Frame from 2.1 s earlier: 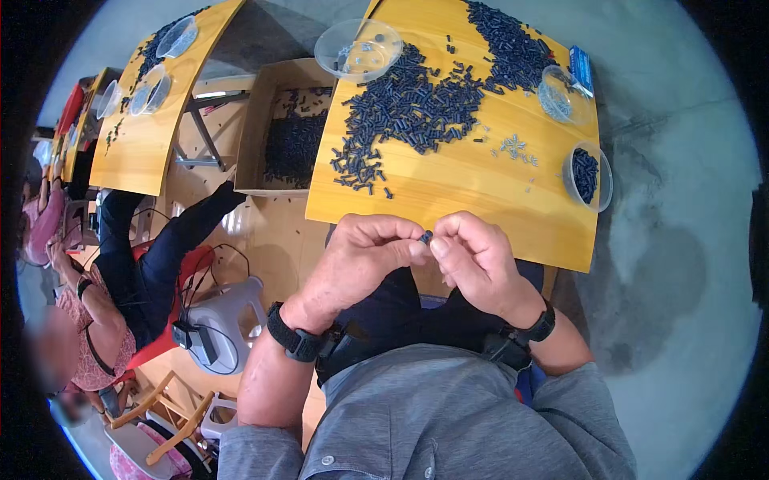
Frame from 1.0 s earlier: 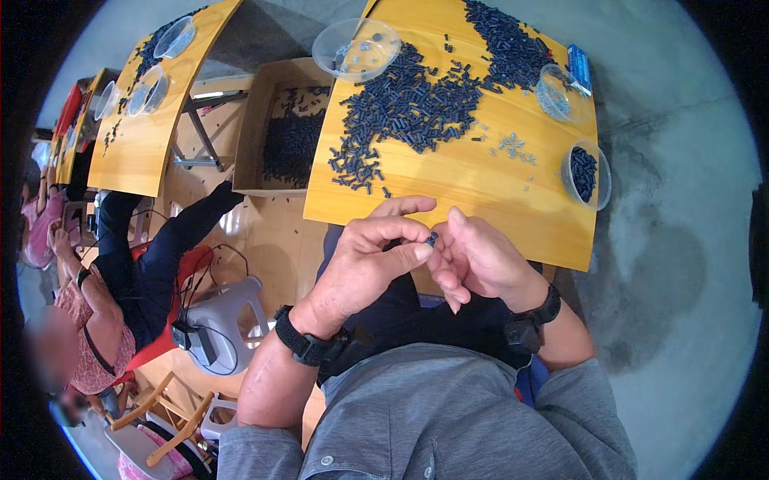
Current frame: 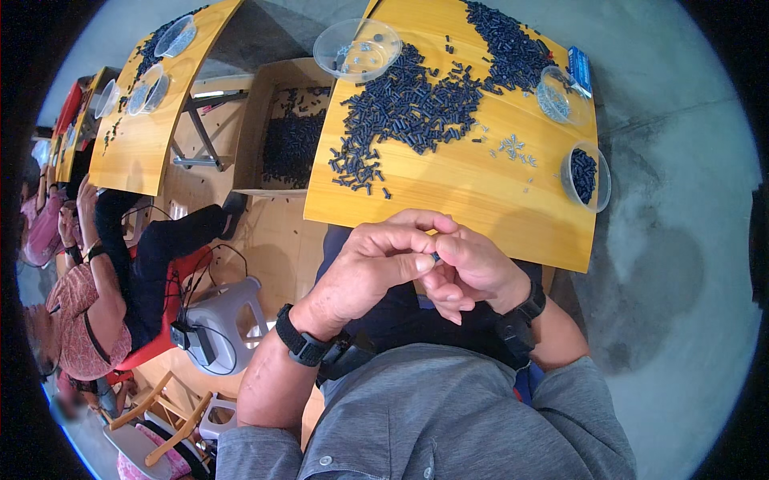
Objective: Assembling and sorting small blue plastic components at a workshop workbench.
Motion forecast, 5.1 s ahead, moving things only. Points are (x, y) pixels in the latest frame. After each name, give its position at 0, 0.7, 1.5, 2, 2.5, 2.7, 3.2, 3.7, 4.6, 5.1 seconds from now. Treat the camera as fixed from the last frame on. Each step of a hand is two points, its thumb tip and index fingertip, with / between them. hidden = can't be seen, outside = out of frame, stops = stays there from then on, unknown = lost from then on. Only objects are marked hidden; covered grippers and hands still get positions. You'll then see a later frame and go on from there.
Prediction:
dark blue plastic tube component: (435, 257) (435, 269) (437, 249) (440, 251) (443, 253) (495, 209) hidden hidden hidden hidden
dark blue plastic tube component: hidden hidden hidden hidden hidden hidden hidden hidden (423, 155) (421, 223)
left hand: (432, 258)/(446, 257) (432, 272)/(450, 270) (432, 257)/(443, 260) (428, 250)/(433, 256) (425, 229)/(439, 248) (411, 230)/(420, 239) (408, 229)/(414, 230) (406, 230)/(410, 226) (406, 229)/(408, 227) (406, 220)/(415, 227)
right hand: (437, 226)/(437, 284) (420, 244)/(437, 291) (454, 218)/(423, 271) (441, 241)/(434, 245) (457, 243)/(449, 245) (509, 205)/(504, 206) (596, 172)/(597, 169) (457, 154)/(455, 151) (427, 157)/(435, 160) (436, 224)/(431, 221)

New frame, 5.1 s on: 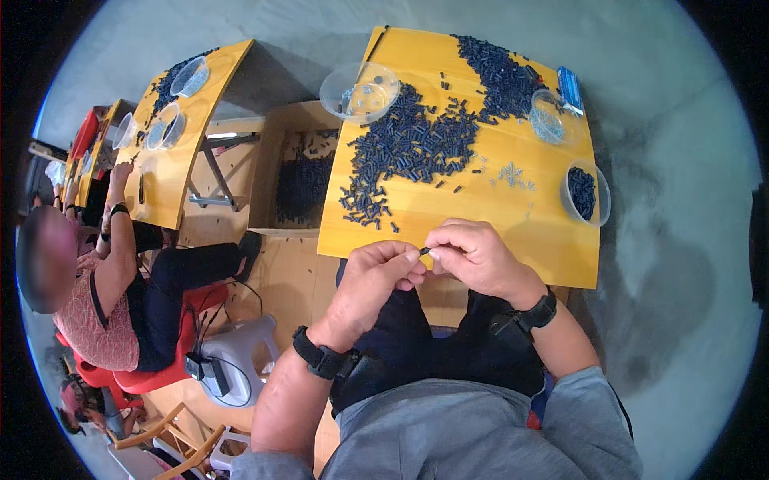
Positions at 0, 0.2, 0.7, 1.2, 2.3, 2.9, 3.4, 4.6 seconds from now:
dark blue plastic tube component: (424, 251) (432, 260) (434, 268) (431, 272) (415, 248) (418, 253) (424, 256) (440, 272)
small silver metal spring: (527, 215) (527, 215) (527, 215) (527, 215) (527, 215) hidden hidden (445, 265)
left hand: (410, 250)/(419, 256) (420, 258)/(427, 262) (427, 272)/(432, 264) (427, 281)/(432, 273) (412, 254)/(420, 253) (416, 257)/(420, 255) (423, 263)/(429, 259) (438, 281)/(444, 273)
right hand: (438, 251)/(434, 248) (442, 262)/(437, 259) (443, 271)/(440, 265) (443, 277)/(439, 271) (477, 238)/(479, 235) (527, 214)/(530, 216) (503, 217)/(500, 220) (454, 257)/(450, 267)

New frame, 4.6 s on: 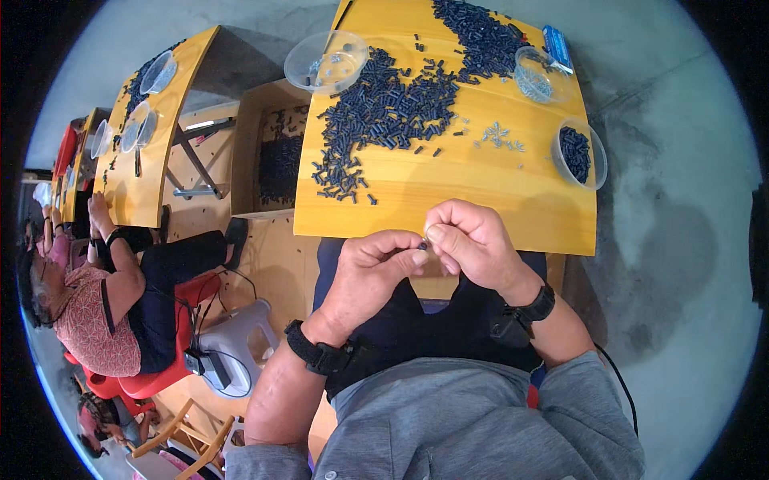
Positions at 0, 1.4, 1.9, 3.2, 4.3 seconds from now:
dark blue plastic tube component: (422, 245) hidden (416, 240) (410, 234) (411, 236)
small dark plastic insert: (436, 152) (436, 152) (436, 152) hidden (418, 229)
left hand: (420, 255)/(427, 246) (415, 247)/(420, 244) (413, 247)/(419, 240) (406, 244)/(410, 232) (406, 243)/(413, 236)
right hand: (434, 229)/(432, 240) (422, 241)/(424, 242) (428, 244)/(429, 240) (441, 153)/(449, 152) (432, 224)/(424, 227)

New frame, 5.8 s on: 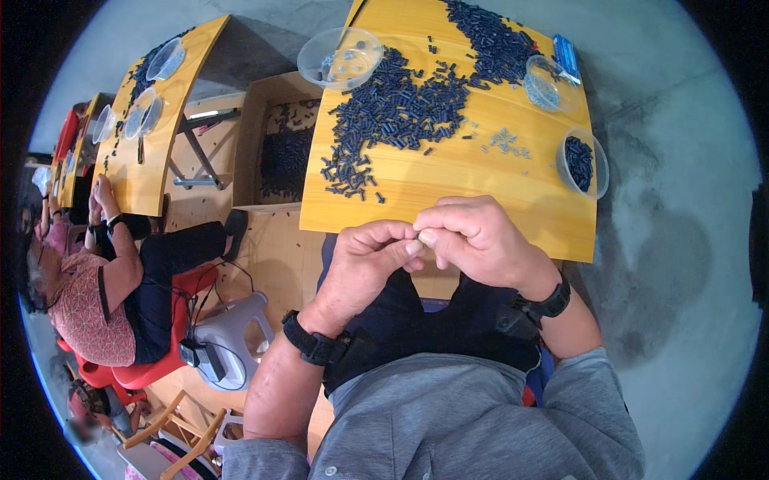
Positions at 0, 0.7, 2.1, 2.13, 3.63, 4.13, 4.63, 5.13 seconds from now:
dark blue plastic tube component: hidden (420, 240) (428, 240) (428, 241) (417, 231) (420, 237) (422, 245) (442, 231)
right hand: (431, 231)/(427, 240) (431, 232)/(423, 240) (439, 206)/(430, 261) (439, 207)/(431, 262) (426, 222)/(421, 232) (430, 209)/(425, 262) (418, 219)/(437, 266) (413, 229)/(417, 262)

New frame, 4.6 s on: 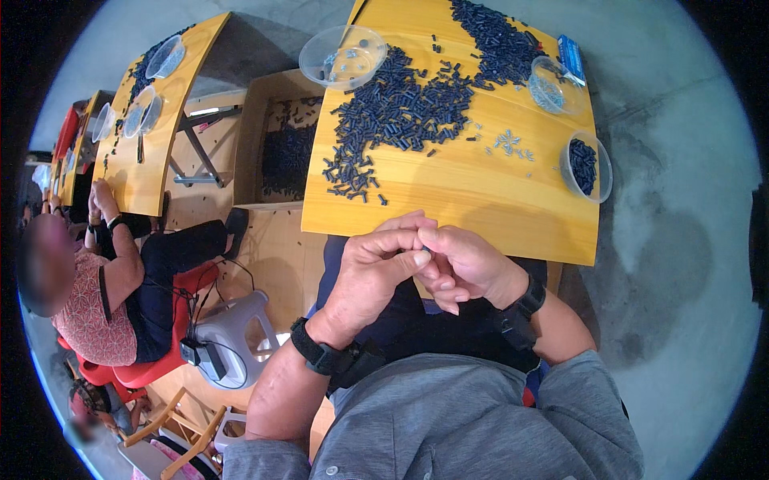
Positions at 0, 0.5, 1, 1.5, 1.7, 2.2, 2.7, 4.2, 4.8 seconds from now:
dark blue plastic tube component: (425, 250) (445, 235) (462, 222) hidden hidden hidden hidden hidden hidden
left hand: (426, 258)/(437, 248) (414, 261)/(429, 251) (422, 254)/(425, 226) (403, 240)/(402, 231) (402, 238)/(401, 229) (399, 239)/(397, 228) (395, 239)/(394, 232) (406, 250)/(410, 247) (404, 245)/(407, 241)
right hand: (422, 223)/(439, 271) (416, 233)/(420, 266) (467, 203)/(461, 243) (581, 153)/(591, 167) (564, 145)/(570, 147) (408, 151)/(412, 148) (409, 151)/(418, 155) (431, 238)/(427, 231) (528, 170)/(533, 175)

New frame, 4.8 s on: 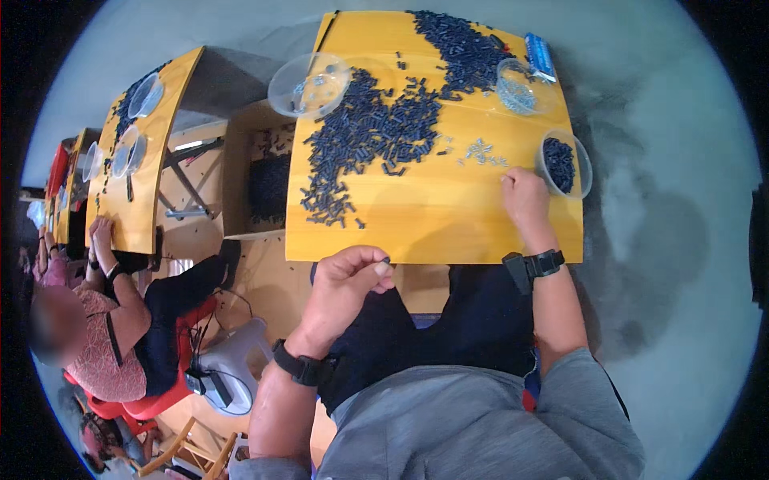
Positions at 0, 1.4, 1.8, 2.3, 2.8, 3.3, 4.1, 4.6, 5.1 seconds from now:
right hand: (504, 176)/(510, 180) (503, 185)/(505, 184) (467, 202)/(464, 203) (411, 247)/(405, 244) (403, 256)/(399, 256) (402, 261)/(398, 258) (405, 263)/(400, 261) (411, 262)/(405, 260) (415, 173)/(408, 164)

